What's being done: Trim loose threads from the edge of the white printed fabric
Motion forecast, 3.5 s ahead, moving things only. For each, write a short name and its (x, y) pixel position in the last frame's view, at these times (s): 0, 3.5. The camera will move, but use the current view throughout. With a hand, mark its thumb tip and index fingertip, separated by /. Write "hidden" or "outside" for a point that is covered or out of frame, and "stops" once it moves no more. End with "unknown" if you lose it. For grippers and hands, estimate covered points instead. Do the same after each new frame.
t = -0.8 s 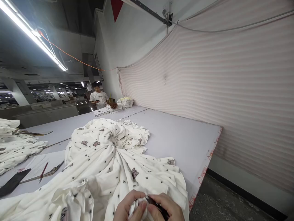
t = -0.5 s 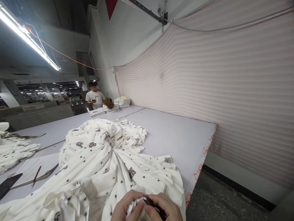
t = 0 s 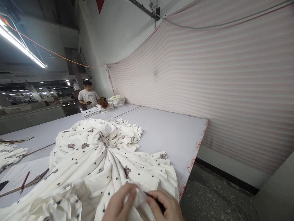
black thread snips: (157, 202) (146, 202)
left hand: (135, 189)/(137, 191) (131, 198)/(132, 199)
right hand: (150, 197)/(148, 196) (137, 201)/(135, 203)

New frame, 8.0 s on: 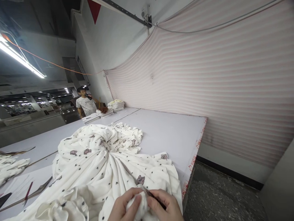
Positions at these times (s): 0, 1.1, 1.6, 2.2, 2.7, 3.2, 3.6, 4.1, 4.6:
black thread snips: (155, 198) (163, 219) (159, 218) (153, 217) outside outside (153, 217) (165, 219) (171, 210)
white printed fabric bundle: (109, 172) (107, 179) (102, 184) (101, 184) (100, 183) (100, 184) (100, 189) (101, 194) (108, 186)
right hand: (149, 198)/(146, 194) (152, 215)/outside unknown

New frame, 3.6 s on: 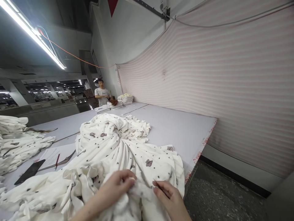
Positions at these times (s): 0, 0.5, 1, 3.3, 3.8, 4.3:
black thread snips: (160, 188) (169, 193) (176, 188) hidden hidden hidden
white printed fabric bundle: (119, 161) (119, 166) (125, 160) hidden hidden (133, 158)
left hand: (133, 179)/(135, 182) (142, 192)/(143, 188) (141, 181)/(135, 182) unknown
right hand: (156, 189)/(153, 187) (162, 187)/(159, 185) (171, 186)/(171, 174) unknown

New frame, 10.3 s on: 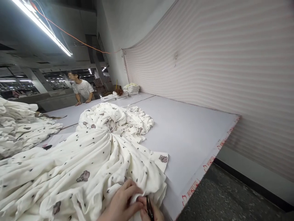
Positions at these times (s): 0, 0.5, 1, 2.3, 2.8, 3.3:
black thread snips: hidden (150, 200) (143, 202) hidden (147, 192) (157, 192)
left hand: (138, 205)/(142, 198) (127, 207)/(125, 203) (125, 198)/(123, 204) (129, 190)/(131, 191) (128, 179)/(129, 182) (121, 179)/(124, 175)

